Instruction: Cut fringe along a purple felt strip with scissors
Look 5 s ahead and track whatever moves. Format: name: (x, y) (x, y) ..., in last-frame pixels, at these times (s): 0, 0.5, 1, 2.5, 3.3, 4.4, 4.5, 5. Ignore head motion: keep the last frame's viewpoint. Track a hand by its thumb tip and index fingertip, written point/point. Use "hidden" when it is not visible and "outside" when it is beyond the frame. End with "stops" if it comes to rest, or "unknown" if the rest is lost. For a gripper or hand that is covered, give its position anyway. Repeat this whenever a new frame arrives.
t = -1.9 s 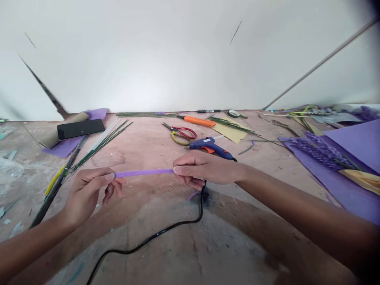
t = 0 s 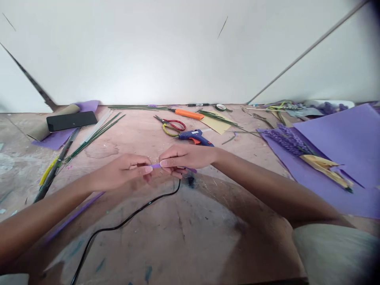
purple felt strip: (100, 195) (81, 164) hidden (68, 188) (69, 187) (67, 188) (68, 188) (70, 186)
blue corded hot glue gun: (196, 138) (196, 138) (196, 138) (196, 138) (263, 145) (260, 147) stops
left hand: (153, 169)/(153, 178) (116, 157)/(109, 168) unknown
right hand: (160, 166)/(173, 173) (170, 160)/(175, 168) (193, 176)/(205, 184) (151, 156)/(141, 143) (249, 145)/(280, 152) (152, 202)/(138, 174) (159, 178)/(151, 153) (159, 173)/(150, 166)

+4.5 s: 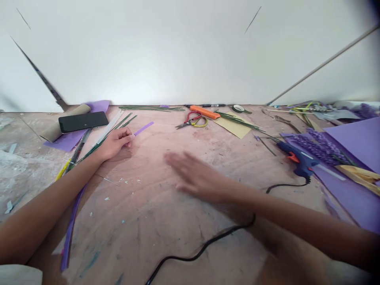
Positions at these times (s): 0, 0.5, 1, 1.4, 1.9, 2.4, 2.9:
right hand: (176, 186)/(166, 159) (176, 181)/(165, 172) (171, 174)/(167, 175) (199, 133)/(193, 126) (176, 154)/(175, 157) (197, 130)/(191, 122) (174, 147)/(177, 149)

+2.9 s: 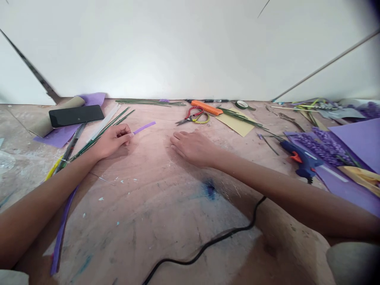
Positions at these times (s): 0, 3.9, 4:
purple felt strip: (72, 196) (76, 210) (61, 232)
left hand: (134, 135)/(129, 141) (141, 133)/(132, 136) (149, 140)/(137, 145)

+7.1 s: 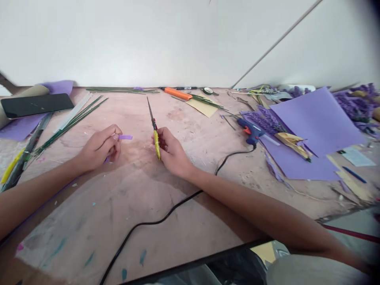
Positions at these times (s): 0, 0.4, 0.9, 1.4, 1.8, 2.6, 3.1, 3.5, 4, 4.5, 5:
purple felt strip: (108, 159) (112, 147) (96, 167) (113, 162) (117, 165) (121, 170) (121, 170) (122, 172) stops
red and yellow handled scissors: (156, 131) (152, 141) (145, 134) (145, 134) (145, 139) (143, 148) (145, 148) stops
left hand: (122, 136)/(121, 145) (130, 142)/(120, 156) (131, 131)/(130, 139) (123, 127)/(123, 137) (122, 131)/(123, 147) (130, 146)/(137, 154) (132, 145)/(138, 151) (132, 146)/(136, 154) (132, 144)/(137, 153) (132, 144)/(137, 153) (129, 142)/(138, 150)
right hand: (153, 148)/(154, 141) (146, 152)/(155, 148) (142, 146)/(148, 143) (144, 147)/(151, 142) (144, 155)/(153, 145) (147, 155)/(151, 150) (148, 157)/(154, 152) (149, 157)/(159, 155) stops

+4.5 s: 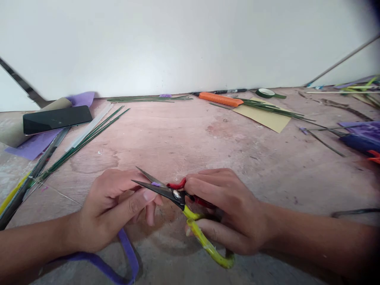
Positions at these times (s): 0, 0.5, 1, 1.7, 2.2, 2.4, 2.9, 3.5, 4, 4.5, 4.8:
purple felt strip: (131, 273) (130, 273) (132, 266) (120, 260) (117, 261) (116, 261) (119, 259) (122, 260) stops
left hand: (155, 190)/(162, 207) (150, 185)/(164, 202) (152, 188)/(158, 210) (151, 188)/(160, 216) (154, 188)/(163, 211) (153, 192)/(165, 213) (153, 188)/(168, 209) (152, 190)/(163, 215) (153, 191)/(165, 211) (153, 189)/(162, 210) (155, 187)/(163, 213)
right hand: (187, 216)/(209, 213) (188, 213)/(207, 212) (186, 215)/(202, 208) (185, 214)/(206, 213) (185, 218)/(204, 214) (185, 222)/(202, 214) (186, 215)/(207, 214) (185, 216)/(204, 211) (186, 218)/(204, 213) stops

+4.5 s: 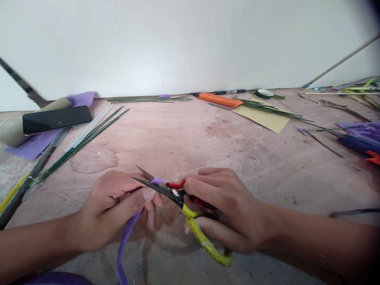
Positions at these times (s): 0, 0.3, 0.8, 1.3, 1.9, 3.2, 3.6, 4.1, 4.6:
purple felt strip: (120, 258) (121, 258) (124, 256) (126, 255) (122, 257) (128, 253) stops
left hand: (153, 189)/(161, 211) (155, 187)/(162, 213) (149, 182)/(159, 204) (152, 181)/(158, 217) (154, 188)/(159, 210) (154, 184)/(164, 209) (152, 183)/(161, 205) (154, 185)/(162, 210) (151, 181)/(163, 201)

